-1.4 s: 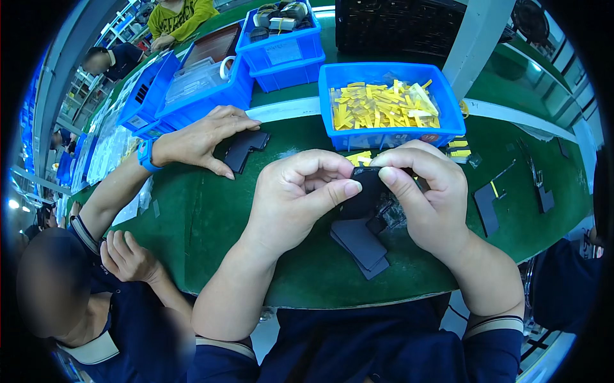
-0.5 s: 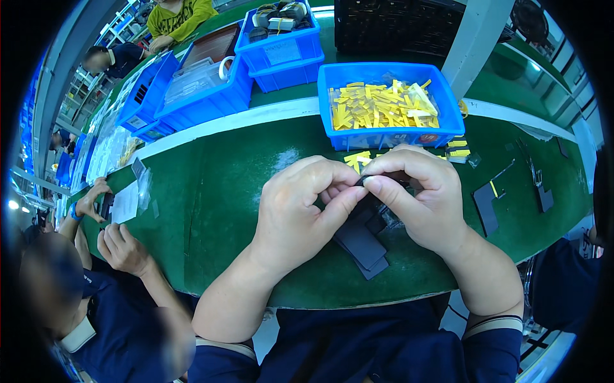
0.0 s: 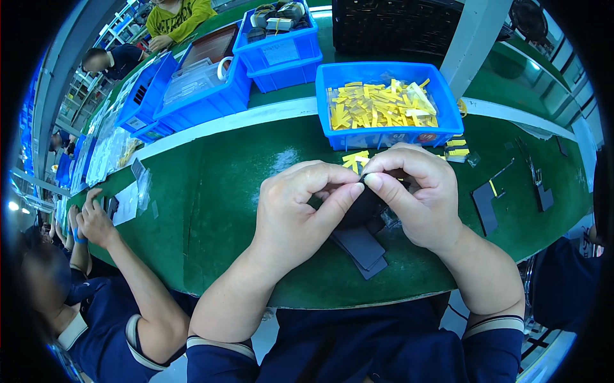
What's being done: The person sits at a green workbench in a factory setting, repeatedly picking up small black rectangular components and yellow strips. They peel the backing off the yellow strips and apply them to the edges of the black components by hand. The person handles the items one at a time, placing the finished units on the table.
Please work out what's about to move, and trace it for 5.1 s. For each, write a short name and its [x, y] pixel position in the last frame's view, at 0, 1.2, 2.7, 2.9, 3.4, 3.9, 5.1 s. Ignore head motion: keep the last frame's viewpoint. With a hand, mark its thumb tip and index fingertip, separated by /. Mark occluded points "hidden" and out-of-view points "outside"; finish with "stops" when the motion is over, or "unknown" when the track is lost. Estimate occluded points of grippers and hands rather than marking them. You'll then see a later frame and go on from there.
black L-shaped plastic component: [363, 203] [376, 188] [240, 144] [244, 147] stops
black L-shaped plastic component: [358, 242] [358, 242] [358, 242] [358, 242] [370, 228] [368, 195] [368, 194]
left hand: [356, 190]/[352, 180] [357, 192]/[354, 179] [223, 153]/[218, 145] [226, 156]/[208, 149] [372, 238]/[359, 189] [344, 177]/[345, 157] [338, 176]/[337, 152]
right hand: [371, 179]/[370, 174] [391, 150]/[386, 149] [378, 155]/[371, 138] [379, 158]/[372, 140] [386, 153]/[382, 136] [400, 144]/[396, 133] [392, 146]/[390, 140]

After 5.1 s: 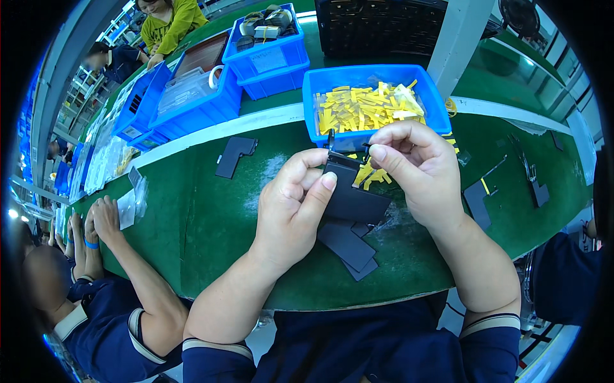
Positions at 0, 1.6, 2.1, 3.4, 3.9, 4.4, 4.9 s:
black L-shaped plastic component: [349, 197] [352, 205] [355, 206] [352, 210] [346, 205] [349, 196] [348, 210]
left hand: [324, 180]/[323, 156] [328, 180]/[330, 161] [343, 191]/[340, 170] [342, 195]/[339, 172] [351, 197]/[345, 175] [326, 177]/[329, 165] [342, 187]/[340, 182]
right hand: [374, 149]/[373, 143] [368, 168]/[357, 150] [368, 177]/[365, 166] [369, 185]/[368, 179] [366, 187]/[371, 179] [353, 185]/[354, 174] [354, 194]/[362, 186]

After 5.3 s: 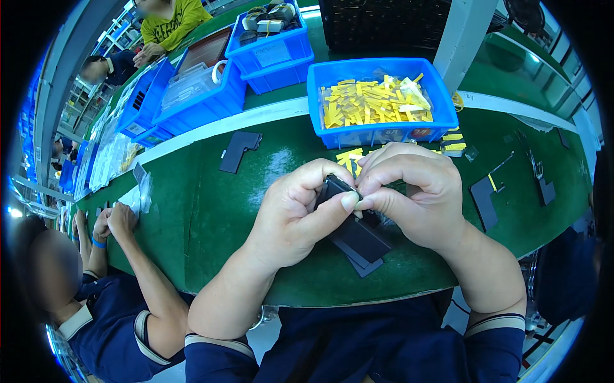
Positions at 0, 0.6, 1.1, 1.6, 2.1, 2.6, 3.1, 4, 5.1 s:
black L-shaped plastic component: [349, 220] [350, 191] [357, 203] [361, 205] [357, 205] stops
left hand: [353, 197]/[354, 195] [345, 181]/[340, 140] [347, 196]/[355, 151] [347, 200]/[352, 156] [342, 188]/[342, 172] [338, 190]/[344, 176] [339, 188]/[344, 181] [334, 188]/[338, 182] [336, 188]/[339, 178]
right hand: [357, 200]/[367, 189] [362, 171]/[363, 158] [366, 181]/[369, 171] [365, 184]/[369, 171] [367, 179]/[372, 170] [366, 181]/[372, 175] [366, 181]/[372, 176] unknown

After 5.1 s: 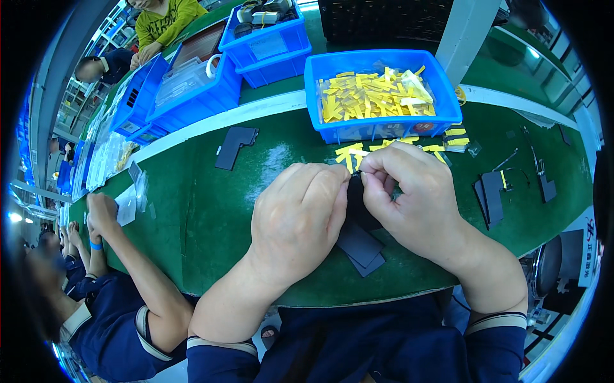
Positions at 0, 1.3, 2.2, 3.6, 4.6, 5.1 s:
black L-shaped plastic component: [357, 203] [357, 201] [353, 200] [346, 185] [350, 196] [352, 188]
left hand: [337, 185]/[340, 175] [340, 183]/[341, 179] [344, 188]/[340, 178] [324, 167]/[320, 166] [341, 177]/[336, 170] [334, 170]/[328, 164]
right hand: [370, 179]/[376, 174] [370, 179]/[375, 173] [368, 184]/[371, 175] [369, 159]/[374, 143] [362, 176]/[362, 166] [369, 167]/[371, 160]

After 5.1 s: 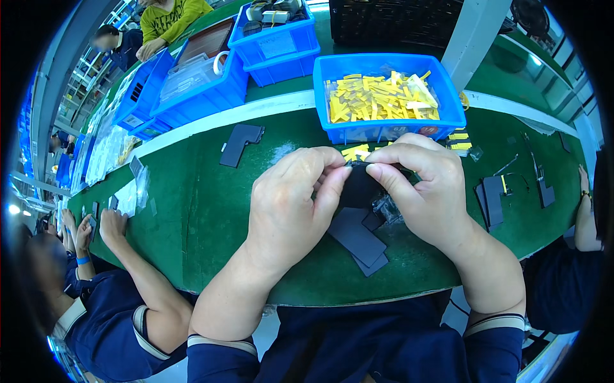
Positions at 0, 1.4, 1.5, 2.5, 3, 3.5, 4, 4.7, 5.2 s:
black L-shaped plastic component: [358, 188] [363, 189] [362, 190] [360, 199] [361, 189] [369, 197] [376, 198] [385, 177] [237, 127]
left hand: [341, 170]/[335, 164] [347, 178]/[341, 174] [348, 180]/[342, 177] [349, 184]/[347, 169] [350, 179]/[350, 174] [358, 187]/[355, 183] [364, 197]/[359, 192] [354, 188]/[354, 164] [215, 138]/[210, 128]
right hand: [376, 167]/[378, 161] [378, 169]/[382, 165] [378, 169]/[382, 165] [377, 176]/[377, 170] [382, 158]/[380, 154] [379, 163]/[380, 159] [385, 162]/[384, 163] [393, 140]/[389, 141] [381, 148]/[379, 126]

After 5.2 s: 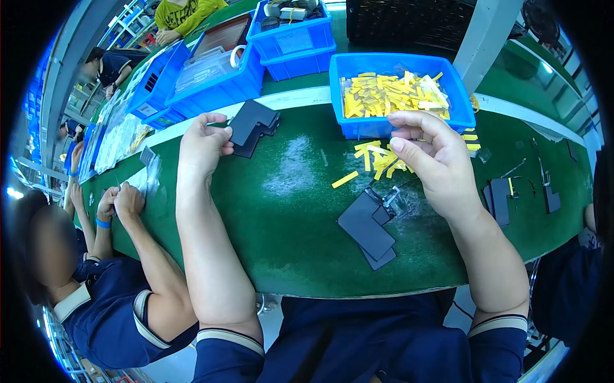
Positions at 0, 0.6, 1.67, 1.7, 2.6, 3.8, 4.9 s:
black L-shaped plastic component: [366, 223] [366, 223] [380, 182] [381, 181] [378, 181] [374, 191] [380, 198]
left hand: [229, 130]/[224, 120] [377, 238]/[350, 179] [362, 169]/[362, 148] [361, 169]/[361, 147] [356, 168]/[356, 148] [370, 179]/[365, 156] [356, 187]/[369, 155]
right hand: [393, 144]/[391, 123] [395, 145]/[393, 125] [408, 137]/[408, 124] [407, 137]/[407, 124] [398, 144]/[401, 143] [394, 167]/[392, 156] [384, 172]/[386, 171]

